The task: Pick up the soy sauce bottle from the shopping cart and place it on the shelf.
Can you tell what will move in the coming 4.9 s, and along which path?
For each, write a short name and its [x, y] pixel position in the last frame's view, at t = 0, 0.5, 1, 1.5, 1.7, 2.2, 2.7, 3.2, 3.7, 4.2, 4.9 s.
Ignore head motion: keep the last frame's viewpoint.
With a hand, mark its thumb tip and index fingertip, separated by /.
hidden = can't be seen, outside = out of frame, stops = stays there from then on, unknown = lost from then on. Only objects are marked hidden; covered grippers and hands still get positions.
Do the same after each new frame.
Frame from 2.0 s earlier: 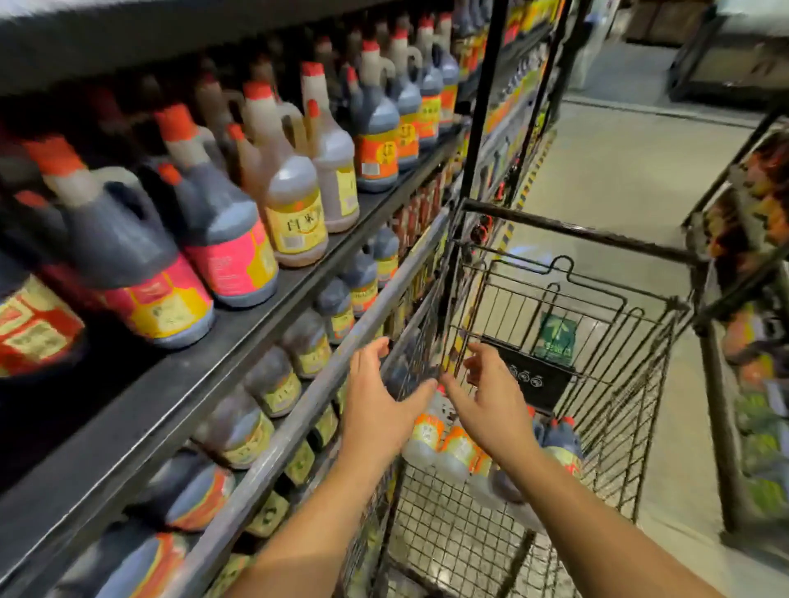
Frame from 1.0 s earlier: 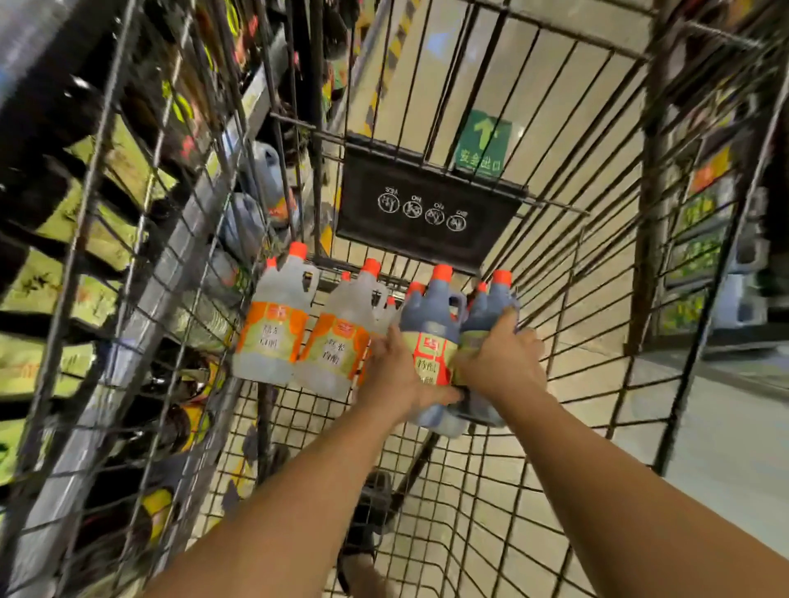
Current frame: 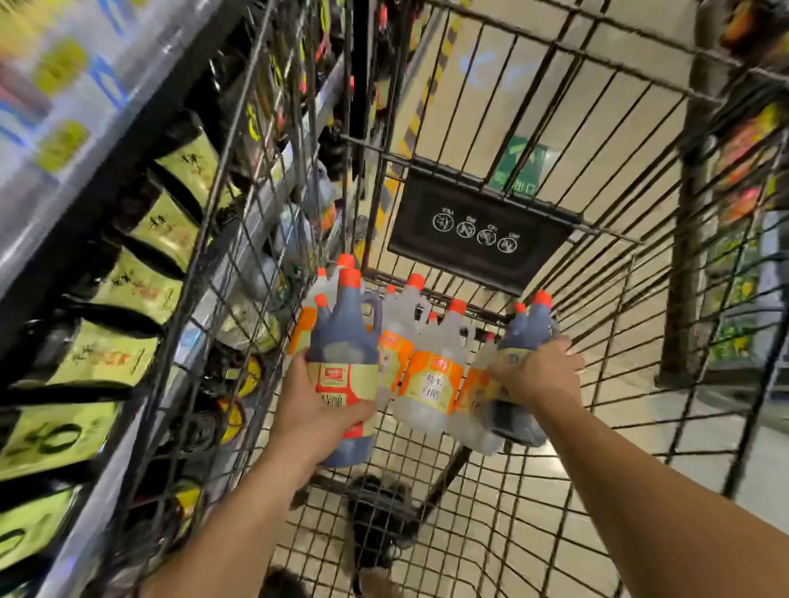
dark soy sauce jug with red and cream label: [344, 376] [329, 417] outside hidden hidden hidden hidden hidden hidden hidden hidden
dark soy sauce jug with red and cream label: [524, 370] [525, 371] [504, 394] hidden hidden hidden hidden hidden hidden hidden hidden
left hand: [376, 407]/[329, 351] [366, 449]/[317, 386] [307, 574]/[196, 457] unknown
right hand: [486, 364]/[548, 342] [497, 353]/[536, 358] [460, 396]/[504, 371] unknown

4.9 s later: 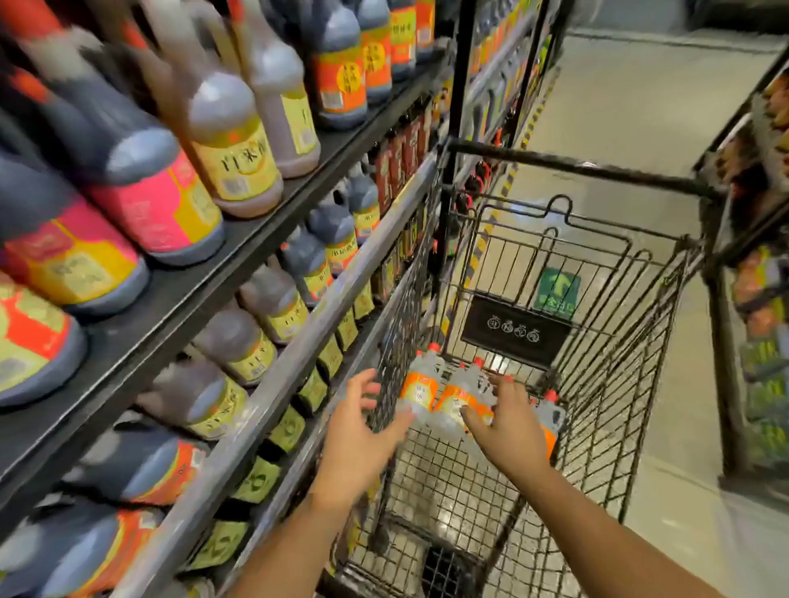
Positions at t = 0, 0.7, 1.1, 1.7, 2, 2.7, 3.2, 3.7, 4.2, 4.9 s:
clear vinegar jug with orange label: [422, 385] [422, 385] [422, 385] [422, 385] [421, 384] [424, 386] [431, 392] [416, 381] outside hidden
clear vinegar jug with orange label: [462, 401] [462, 401] [457, 401] [458, 403] [457, 398] [504, 389] [497, 390] [499, 394] [362, 504] outside
left hand: [413, 410]/[378, 371] [437, 416]/[417, 395] [427, 413]/[410, 381] [425, 420]/[411, 380] [424, 421]/[411, 381] [444, 406]/[410, 381] [451, 414]/[422, 380] [441, 433]/[403, 369] outside unknown
right hand: [462, 404]/[489, 376] [462, 403]/[484, 385] [439, 382]/[483, 377] [442, 387]/[472, 392] [436, 388]/[469, 381] [486, 383]/[520, 363] [476, 391]/[508, 367] [473, 401]/[515, 360] [284, 570]/[367, 421] unknown

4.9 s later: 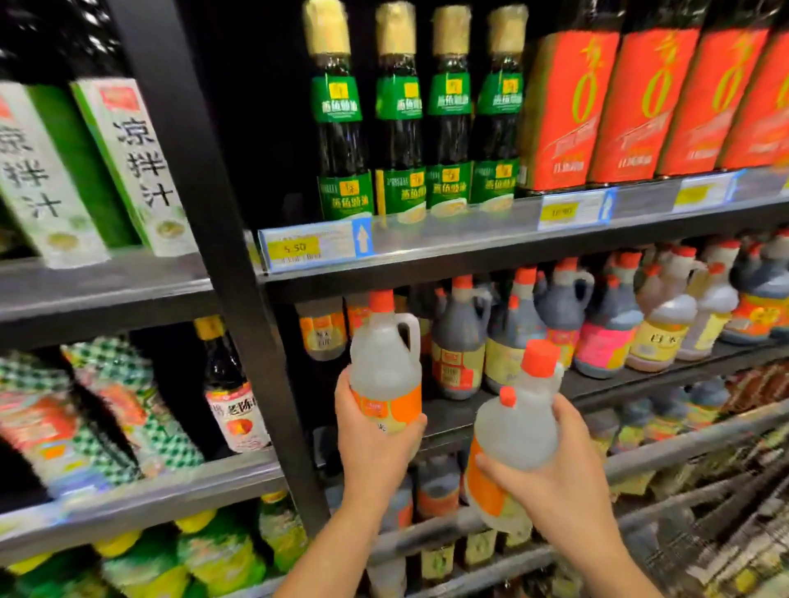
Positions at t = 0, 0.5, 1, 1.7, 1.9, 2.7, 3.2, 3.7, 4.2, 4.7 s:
clear vinegar jug with orange label: [386, 376] [348, 366] [333, 351] [323, 341] stops
clear vinegar jug with orange label: [514, 444] [499, 384] [511, 366] [499, 380] [481, 385] [377, 362] [372, 344] [371, 335] [371, 332] [367, 341]
left hand: [427, 418]/[361, 364] [388, 389]/[322, 359] [370, 365]/[308, 350] [362, 355]/[285, 352] [377, 370]/[309, 361] [315, 420]/[275, 372] [312, 423]/[282, 372] [312, 421]/[284, 373] [291, 446]/[259, 408] [443, 483]/[419, 440]
right hand: [475, 465]/[522, 397] [458, 413]/[489, 352] [464, 408]/[488, 341] [454, 425]/[483, 356] [436, 425]/[470, 352] [351, 366]/[404, 323] [354, 339]/[416, 306] [364, 310]/[410, 304] [378, 336]/[418, 316] [451, 398]/[477, 376]

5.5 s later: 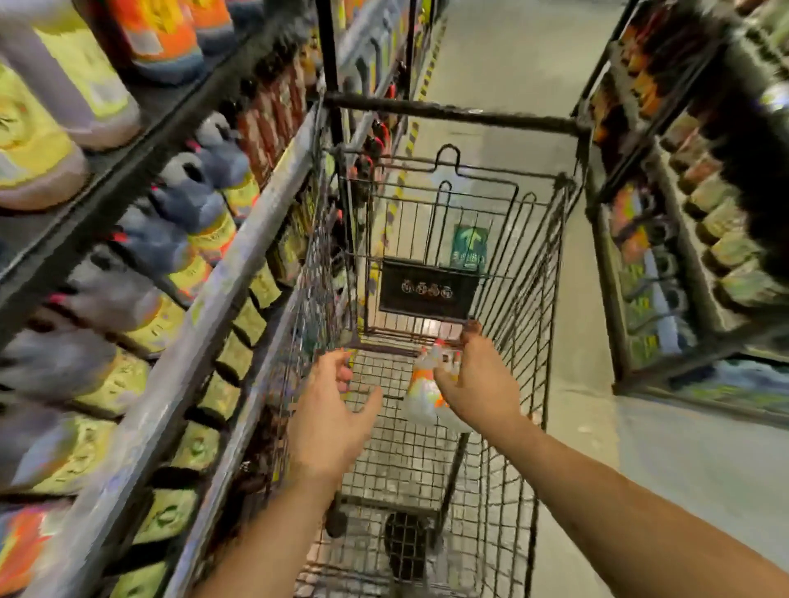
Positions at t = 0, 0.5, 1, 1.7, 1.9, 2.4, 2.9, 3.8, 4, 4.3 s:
clear vinegar jug with orange label: [427, 386] [427, 386] [428, 384] [377, 426] [370, 437] [361, 449] [328, 441] hidden hidden hidden
clear vinegar jug with orange label: [457, 388] [457, 388] [457, 388] [465, 386] [465, 387] [456, 387] [439, 355] hidden hidden hidden
left hand: [379, 385]/[351, 354] [425, 392]/[393, 379] [448, 385]/[415, 380] [397, 431]/[374, 416] [390, 438]/[365, 428] [382, 451]/[357, 438] [364, 459]/[318, 420] unknown
right hand: [433, 363]/[454, 343] [451, 387]/[471, 374] [446, 399]/[477, 376] [439, 382]/[485, 376] [441, 379]/[482, 379] [437, 383]/[471, 375] [408, 375]/[460, 332] unknown

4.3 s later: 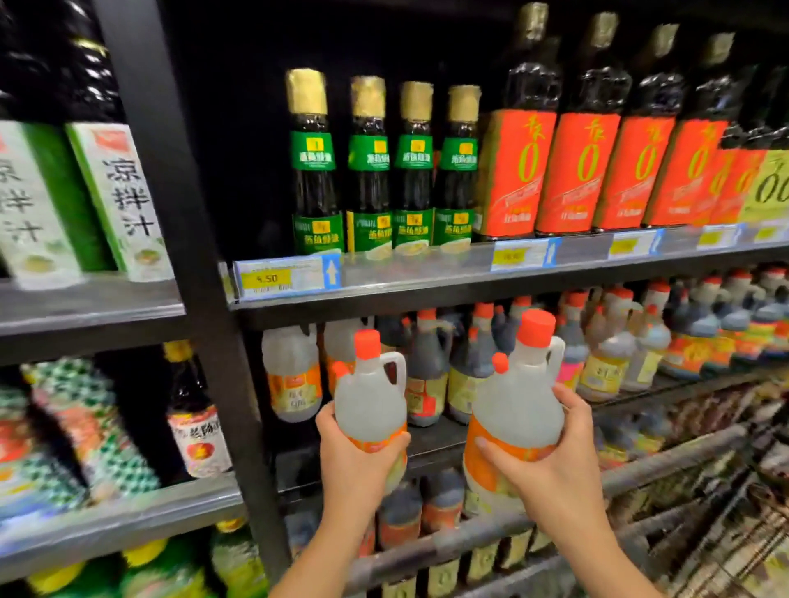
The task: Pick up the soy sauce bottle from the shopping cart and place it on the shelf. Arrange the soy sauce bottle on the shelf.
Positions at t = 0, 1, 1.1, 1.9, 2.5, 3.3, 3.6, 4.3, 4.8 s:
clear vinegar jug with orange label: [370, 417] [296, 394] [296, 393] [299, 398] stops
clear vinegar jug with orange label: [515, 419] [422, 407] [416, 407] [364, 389] [363, 382] stops
left hand: [411, 437]/[347, 401] [328, 410]/[257, 392] [338, 417]/[254, 397] [267, 497]/[239, 470] [277, 520]/[250, 485] outside/[475, 593] outside outside outside
right hand: [476, 445]/[544, 386] [389, 441]/[439, 374] [381, 439]/[433, 373] [331, 405]/[385, 380] [328, 395]/[386, 360] [538, 575]/[600, 552] outside outside outside

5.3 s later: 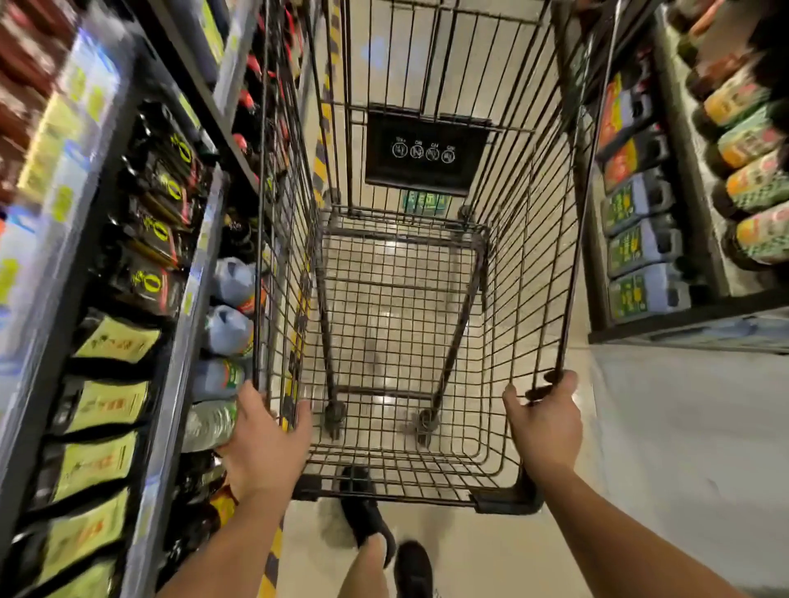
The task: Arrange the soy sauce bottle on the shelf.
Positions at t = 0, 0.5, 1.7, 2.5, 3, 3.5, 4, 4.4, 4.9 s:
black wire shopping cart: [407, 271] [406, 198] [435, 96] hidden hidden hidden hidden hidden hidden
left hand: [304, 401]/[253, 394] [312, 326]/[266, 319] [227, 255]/[133, 215] unknown
right hand: [511, 384]/[548, 381] [505, 308]/[541, 298] [401, 146]/[441, 81] unknown

